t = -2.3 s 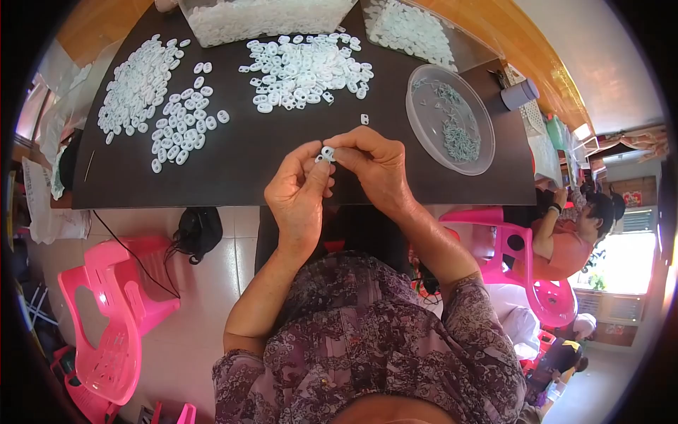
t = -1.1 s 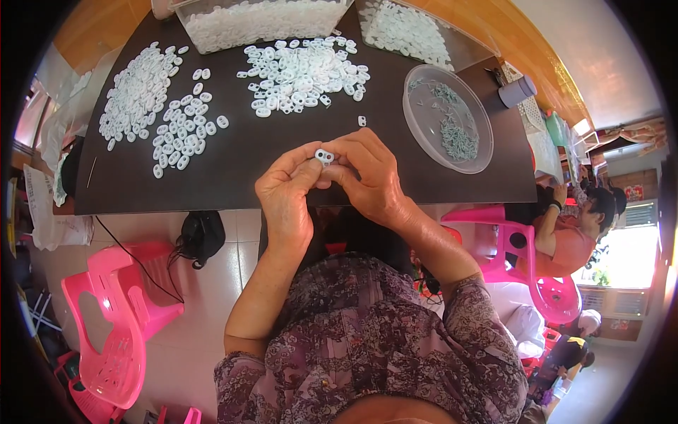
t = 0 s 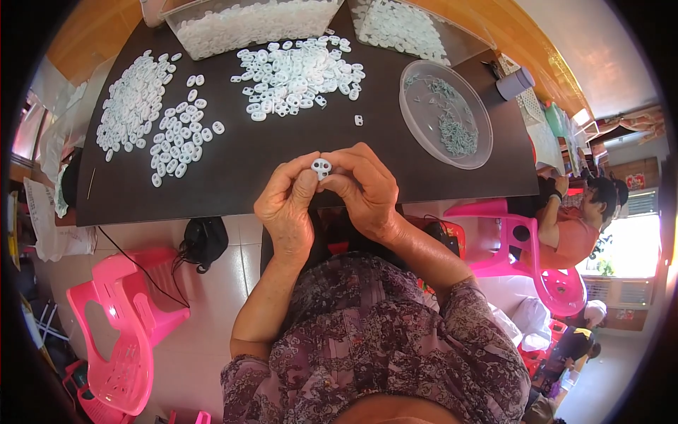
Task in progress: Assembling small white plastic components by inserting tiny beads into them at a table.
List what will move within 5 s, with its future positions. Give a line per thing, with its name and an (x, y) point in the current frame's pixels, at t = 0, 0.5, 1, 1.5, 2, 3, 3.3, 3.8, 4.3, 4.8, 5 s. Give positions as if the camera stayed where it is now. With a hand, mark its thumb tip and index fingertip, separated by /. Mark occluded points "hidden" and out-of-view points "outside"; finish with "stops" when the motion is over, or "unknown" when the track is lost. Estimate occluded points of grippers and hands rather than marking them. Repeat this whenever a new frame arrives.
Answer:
white oval two-hole plastic shell: (321, 165) (319, 170) (313, 174) (315, 176) (320, 184) (322, 182) (374, 90) hidden hidden hidden hidden
small white plastic insert: (358, 120) (358, 120) (358, 120) (358, 120) (358, 120) (358, 120) (358, 120) (351, 129) (344, 138) (337, 149) (330, 153)
left hand: (314, 172)/(315, 157) (307, 178)/(310, 164) (301, 179)/(307, 167) (301, 184)/(308, 168) (307, 194)/(313, 176) (315, 187)/(321, 174) (302, 160)/(300, 139) (349, 129)/(355, 124) (349, 136)/(349, 129) (338, 150)/(337, 145) (324, 150)/(326, 150)
right hand: (326, 176)/(326, 158) (319, 183)/(326, 162) (315, 183)/(322, 167) (319, 182)/(321, 168) (323, 185)/(327, 174) (325, 182)/(329, 174) (378, 94)/(382, 87) (407, 30)/(407, 21) (382, 120)/(379, 112) (349, 155)/(346, 153) (348, 141)/(346, 138)

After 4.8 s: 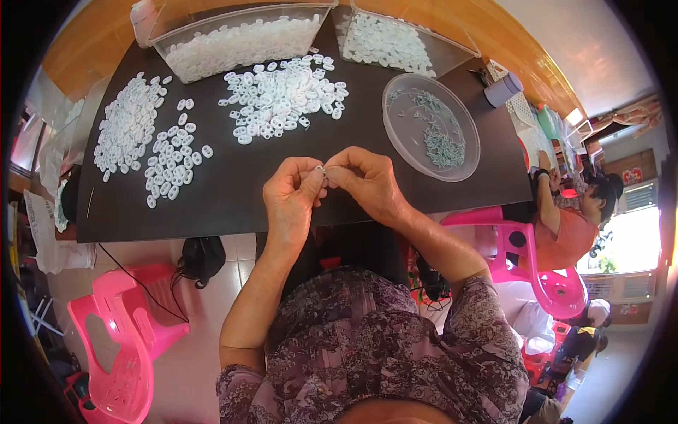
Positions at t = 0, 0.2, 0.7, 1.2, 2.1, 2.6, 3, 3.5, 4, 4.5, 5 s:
small white plastic insert: (320, 169) (312, 173) (303, 178) (301, 176) (301, 188) (299, 191) (299, 191) (296, 187) (294, 186) (290, 184) (287, 182)
tiny gray metal spring: hidden hidden hidden hidden (311, 187) (309, 189) (308, 191) (303, 188) (302, 185) (300, 182) (297, 179)
left hand: (321, 170)/(321, 165) (308, 170)/(310, 170) (300, 174)/(301, 176) (298, 173)/(301, 174) (304, 189)/(306, 184) (301, 190)/(304, 187) (303, 192)/(305, 188) (299, 189)/(303, 187) (297, 187)/(301, 185) (292, 186)/(296, 182) (291, 184)/(293, 178)
right hand: (332, 173)/(330, 172) (332, 160)/(330, 157) (317, 129)/(314, 127) (323, 136)/(325, 136) (317, 186)/(317, 177) (315, 190)/(315, 179) (313, 191)/(314, 181) (309, 189)/(309, 182) (310, 182)/(310, 179) (311, 174)/(311, 170) (303, 124)/(301, 119)

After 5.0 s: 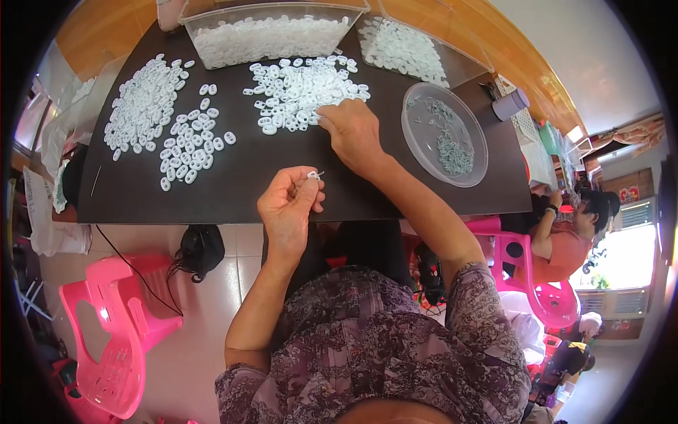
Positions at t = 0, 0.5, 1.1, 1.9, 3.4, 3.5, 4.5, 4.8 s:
small white plastic insert: (312, 175) (310, 174) (308, 172) (317, 175) hidden hidden (321, 183) (323, 183)
white oval two-hole plastic shell: hidden (316, 132) (330, 163) (332, 174) (333, 173) (332, 173) (330, 178) (330, 180)
right hand: (326, 122)/(324, 116) (327, 136)/(323, 130) (338, 160)/(332, 155) (336, 175)/(331, 168) (340, 172)/(336, 165) (339, 172)/(335, 165) (338, 177)/(333, 170) (340, 178)/(333, 172)

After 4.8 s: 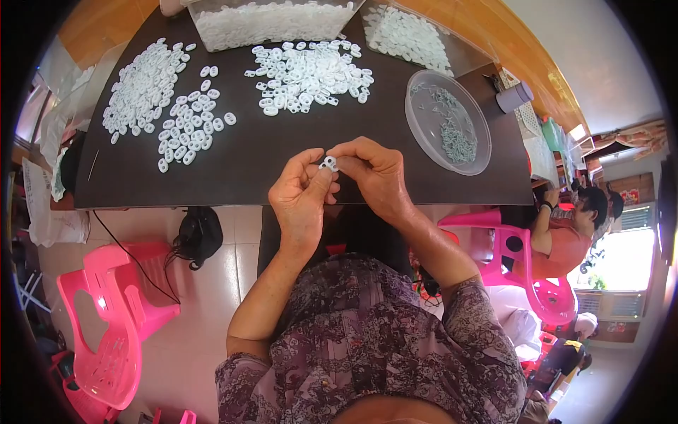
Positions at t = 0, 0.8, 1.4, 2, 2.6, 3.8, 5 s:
small white plastic insert: (324, 165) (332, 167) (330, 167) (338, 173) (338, 176) (334, 176) hidden
left hand: (327, 168)/(323, 152) (333, 167)/(332, 151) (332, 167)/(331, 151) (332, 167)/(336, 153) (330, 173)/(333, 156) (325, 175)/(327, 160) (321, 179)/(326, 167)
right hand: (341, 161)/(334, 155) (344, 160)/(342, 155) (341, 175)/(336, 158) (349, 177)/(348, 158) (339, 183)/(343, 162) (339, 175)/(342, 161) (333, 181)/(339, 167)

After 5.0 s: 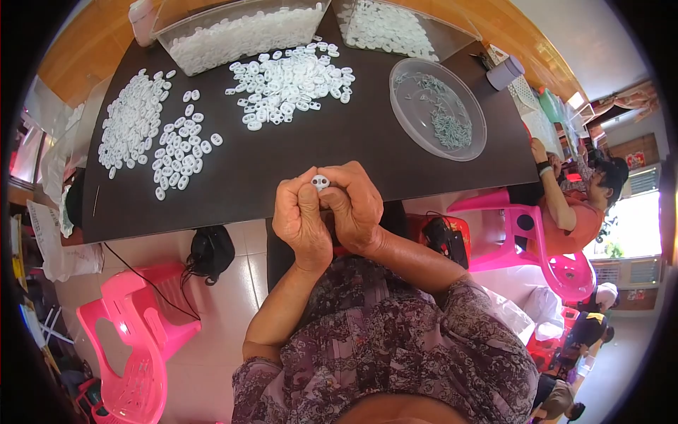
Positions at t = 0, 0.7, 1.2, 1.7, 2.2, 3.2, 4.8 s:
small white plastic insert: (316, 105) (316, 105) (316, 105) (316, 105) (316, 105) (340, 167) hidden
left hand: (309, 187)/(314, 174) (305, 197)/(308, 186) (304, 191)/(307, 173) (283, 167)/(280, 154) (288, 166)/(285, 157) (329, 162)/(332, 159) unknown
right hand: (322, 187)/(325, 172) (320, 196)/(322, 183) (325, 187)/(323, 175) (411, 24)/(414, 18) (328, 103)/(327, 97) (347, 166)/(345, 163) (408, 109)/(410, 110)

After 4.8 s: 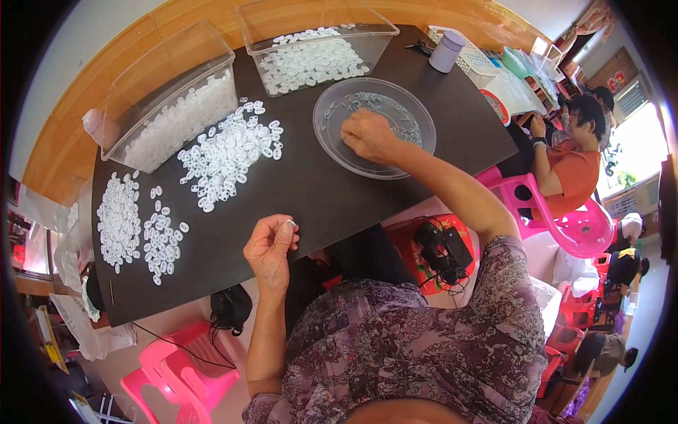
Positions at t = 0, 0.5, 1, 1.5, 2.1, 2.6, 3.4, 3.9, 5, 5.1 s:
small white plastic insert: hidden (289, 223) (285, 233) (286, 237) (284, 241) (283, 244) (275, 241) (274, 241) hidden hidden
tiny gray metal spring: hidden (309, 202) (297, 230) (299, 233) (297, 235) (295, 237) (287, 234) hidden (259, 228) (260, 228)
right hand: (346, 136)/(348, 135) (321, 200)/(318, 199) (305, 228)/(300, 226) (306, 228)/(303, 227) (305, 230)/(301, 230) (303, 234)/(300, 233) (295, 235)/(294, 231) (293, 233)/(295, 234) (266, 171)/(259, 169) (266, 175)/(261, 170)

